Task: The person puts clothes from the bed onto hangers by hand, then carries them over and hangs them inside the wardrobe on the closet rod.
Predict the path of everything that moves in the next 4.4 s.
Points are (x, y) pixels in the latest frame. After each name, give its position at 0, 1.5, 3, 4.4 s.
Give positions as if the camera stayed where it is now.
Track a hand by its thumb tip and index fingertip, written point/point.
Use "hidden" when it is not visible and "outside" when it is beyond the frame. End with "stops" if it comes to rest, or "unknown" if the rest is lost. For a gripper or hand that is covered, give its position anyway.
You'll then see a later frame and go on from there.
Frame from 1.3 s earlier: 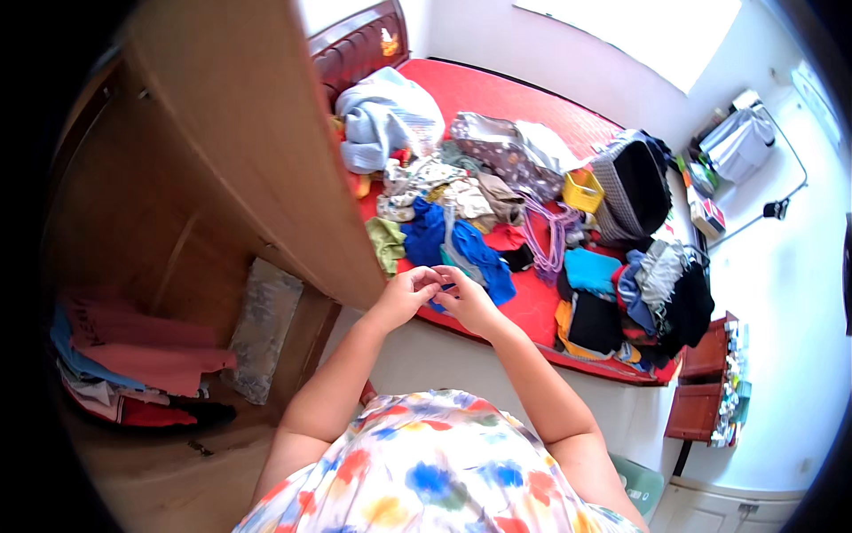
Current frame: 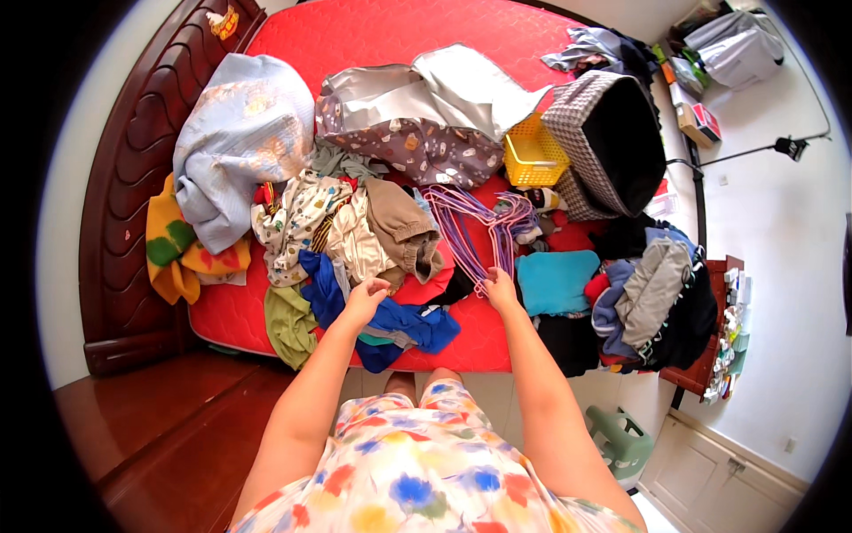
pink plastic hanger: (477, 237) (476, 296) (485, 338) (620, 294)
blue child's T-shirt with cartoon print: (415, 324) (415, 324) (414, 316) (533, 347)
left hand: (386, 289)/(388, 283) (376, 259)/(386, 255) (382, 298)/(377, 288) (508, 296)/(511, 292)
right hand: (486, 277)/(490, 266) (517, 286)/(512, 279) (500, 335)/(495, 330) (598, 310)/(604, 295)

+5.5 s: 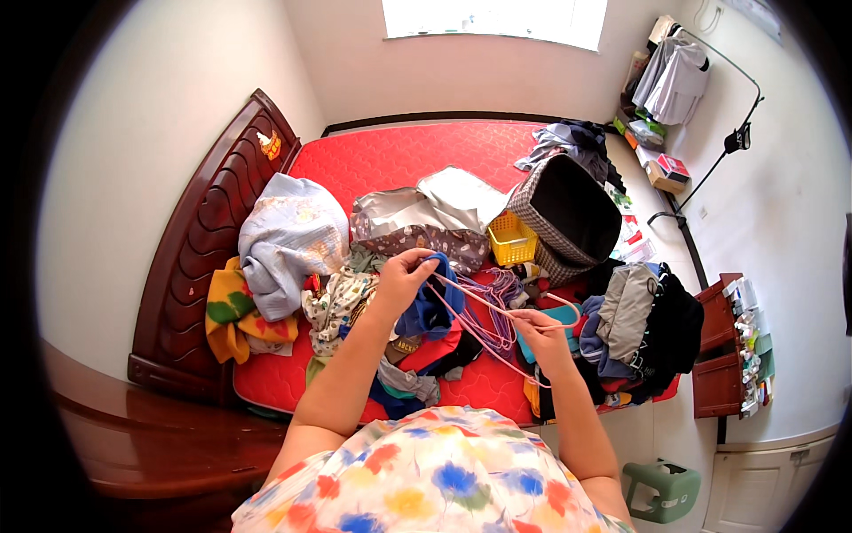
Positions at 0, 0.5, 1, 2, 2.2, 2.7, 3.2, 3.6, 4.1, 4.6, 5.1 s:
pink plastic hanger: (503, 324) (509, 316) (521, 297) (469, 276) (461, 276) (445, 271) (440, 270) (433, 273) (487, 249) (506, 237) (496, 248)
blue child's T-shirt with cartoon print: (431, 301) (475, 308) (483, 328) (455, 314) (458, 320) (461, 314) (466, 320) (463, 317) (477, 305) (483, 294) (470, 307)
left hand: (434, 259)/(437, 255) (475, 297)/(479, 285) (487, 304)/(483, 294) (433, 271)/(431, 262) (426, 274)/(424, 265) (405, 262)/(406, 259) (402, 265)/(398, 261) (400, 266)/(398, 264) (398, 257)/(399, 250) (403, 235)/(404, 224) (422, 251)/(430, 242)
right hand: (516, 318)/(508, 312) (511, 302)/(509, 298) (518, 291)/(520, 295) (491, 297)/(496, 293) (505, 299)/(511, 290) (549, 332)/(536, 299) (554, 321)/(553, 303) (540, 310)/(540, 295) (552, 282)/(554, 272) (572, 277)/(572, 269) (558, 291)/(559, 284)

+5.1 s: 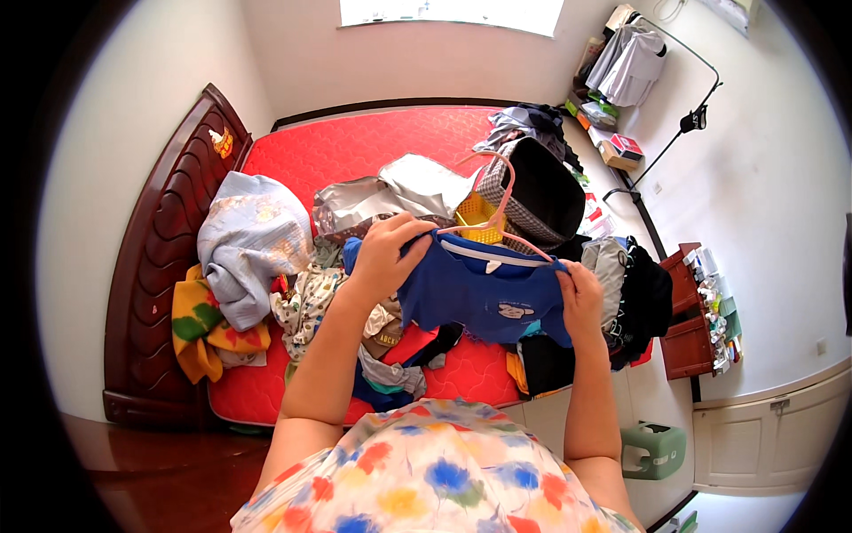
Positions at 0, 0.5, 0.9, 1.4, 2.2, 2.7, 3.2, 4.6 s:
pink plastic hanger: (493, 231) (459, 227) (536, 220) (602, 264) (595, 272) (591, 269) (597, 264) (597, 264)
blue child's T-shirt with cartoon print: (477, 290) (451, 294) (500, 270) (565, 322) (570, 324) (568, 323) (580, 312) (580, 312)
left hand: (427, 237)/(434, 228) (409, 232)/(417, 220) (405, 234)/(405, 215) (501, 309)/(505, 302) (492, 312)/(497, 311) (480, 313)/(480, 311) (436, 328)/(436, 325) (403, 335)/(404, 333)
right hand: (560, 268)/(561, 262) (538, 266)/(538, 256) (600, 262)/(600, 254) (647, 315)/(648, 308) (624, 297)/(623, 295) (616, 295)/(623, 285) (525, 303)/(525, 300) (488, 294)/(482, 295)

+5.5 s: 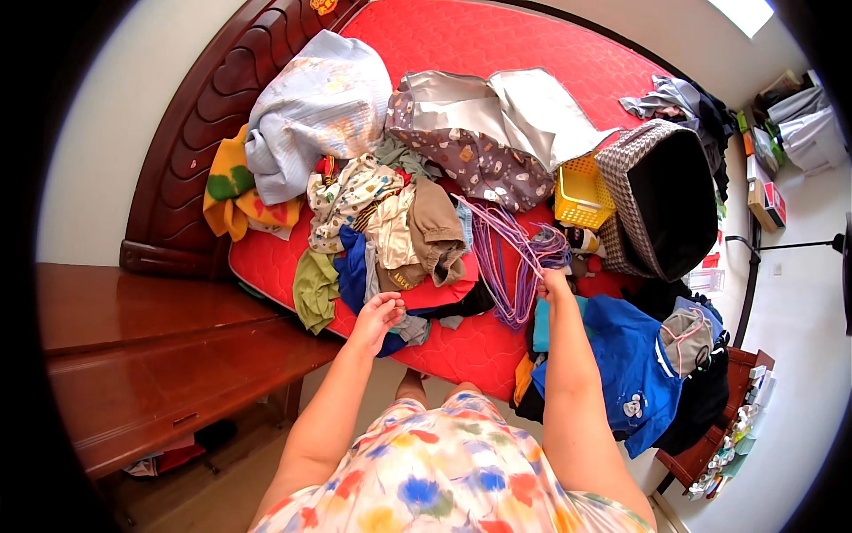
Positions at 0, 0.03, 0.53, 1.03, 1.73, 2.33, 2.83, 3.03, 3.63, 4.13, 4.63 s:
pink plastic hanger: (506, 247) (506, 247) (464, 272) (470, 324) (472, 333) (518, 306) (534, 345) (551, 321) (474, 334) (530, 298) (518, 327)
grey shorts with teal pocket: (406, 326) (406, 326) (406, 326) (406, 326) (385, 307) (370, 360) (443, 440) (422, 498) (356, 422) (410, 440) (446, 502)
left hand: (392, 297)/(397, 294) (392, 296)/(397, 292) (356, 248)/(375, 243) (405, 261)/(416, 263) (387, 266)/(384, 270) (382, 228)/(403, 221) (346, 229)/(387, 205) (350, 234)/(387, 212) (294, 276)/(326, 251) (375, 308)/(381, 296) (489, 387)/(527, 362)
right hand: (537, 268)/(534, 271) (537, 268)/(533, 269) (532, 296)/(528, 285) (512, 301)/(500, 305) (516, 328)/(504, 328) (523, 311)/(515, 313) (533, 312)/(539, 300) (524, 316)/(530, 307) (466, 300)/(474, 297) (509, 333)/(524, 329) (538, 401)/(545, 399)

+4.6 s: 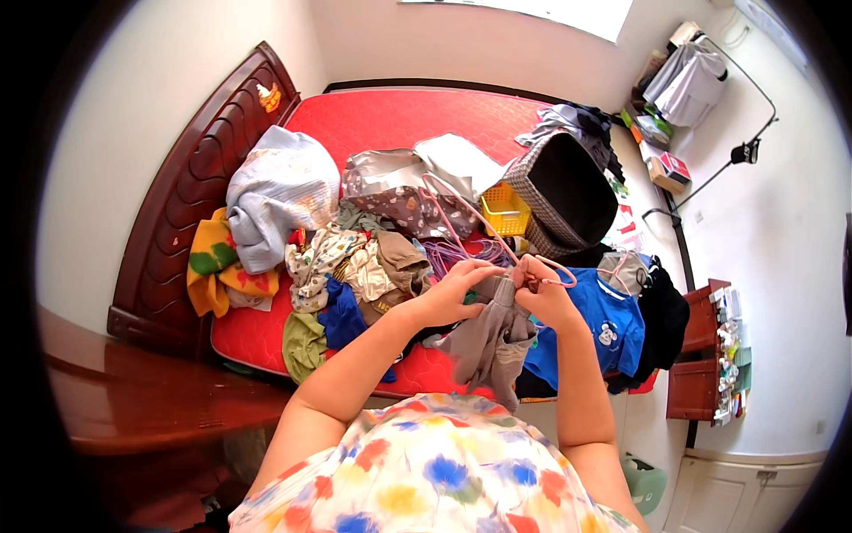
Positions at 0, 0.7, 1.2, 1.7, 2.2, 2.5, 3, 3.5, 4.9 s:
pink plastic hanger: (486, 240) (494, 263) (540, 280) (504, 302) (508, 297) (510, 292) (527, 299) (524, 297) (515, 269)
grey shorts with teal pocket: (490, 340) (478, 287) (434, 274) (443, 252) (472, 292) (476, 286) (478, 306) (476, 296) (471, 299)
left hand: (484, 305)/(501, 272) (453, 257)/(451, 264) (429, 252)/(435, 237) (416, 232)/(434, 212) (478, 262)/(496, 247) (470, 263)/(479, 247) (449, 246)/(442, 246) (448, 242)/(436, 249) (495, 257)/(467, 250)
right hand: (519, 291)/(521, 281) (511, 313)/(512, 304) (547, 287)/(548, 258) (532, 303)/(523, 288) (516, 292)/(512, 278) (527, 296)/(523, 282) (541, 298)/(536, 285) (541, 300)/(536, 286) (514, 299)/(526, 280)

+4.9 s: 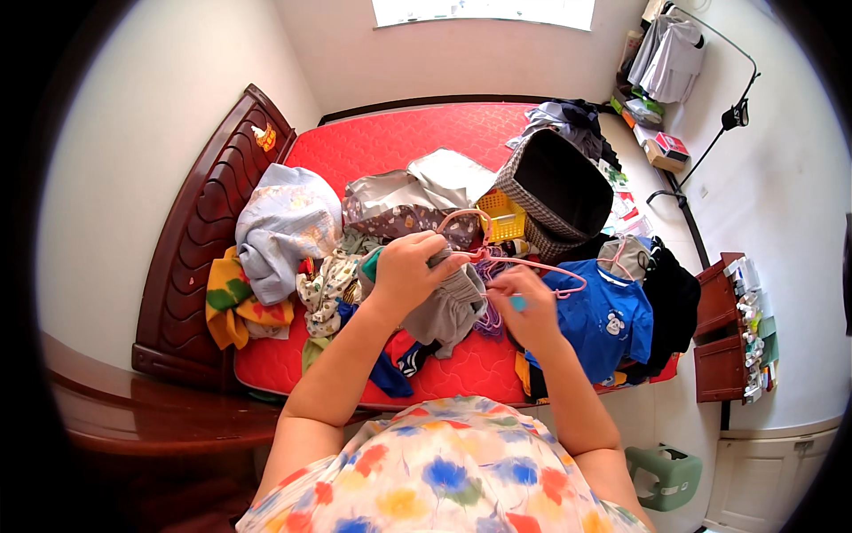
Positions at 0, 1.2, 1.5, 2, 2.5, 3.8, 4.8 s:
pink plastic hanger: (486, 266) (436, 235) (435, 250) (422, 253) (466, 221) (607, 290) (610, 274)
grey shorts with teal pocket: (439, 298) (441, 283) (443, 289) (433, 283) (460, 260) (581, 333) (589, 315)
left hand: (464, 258)/(438, 254) (393, 234)/(399, 228) (403, 244)/(408, 238) (398, 248)/(402, 240) (356, 229)/(361, 220) (518, 339)/(518, 336) (464, 311)/(465, 307)
right hand: (491, 296)/(499, 276) (559, 270)/(555, 269) (539, 266)/(535, 264) (495, 267)/(495, 251) (533, 239)/(534, 230) (638, 309)/(642, 308) (596, 301)/(601, 288)

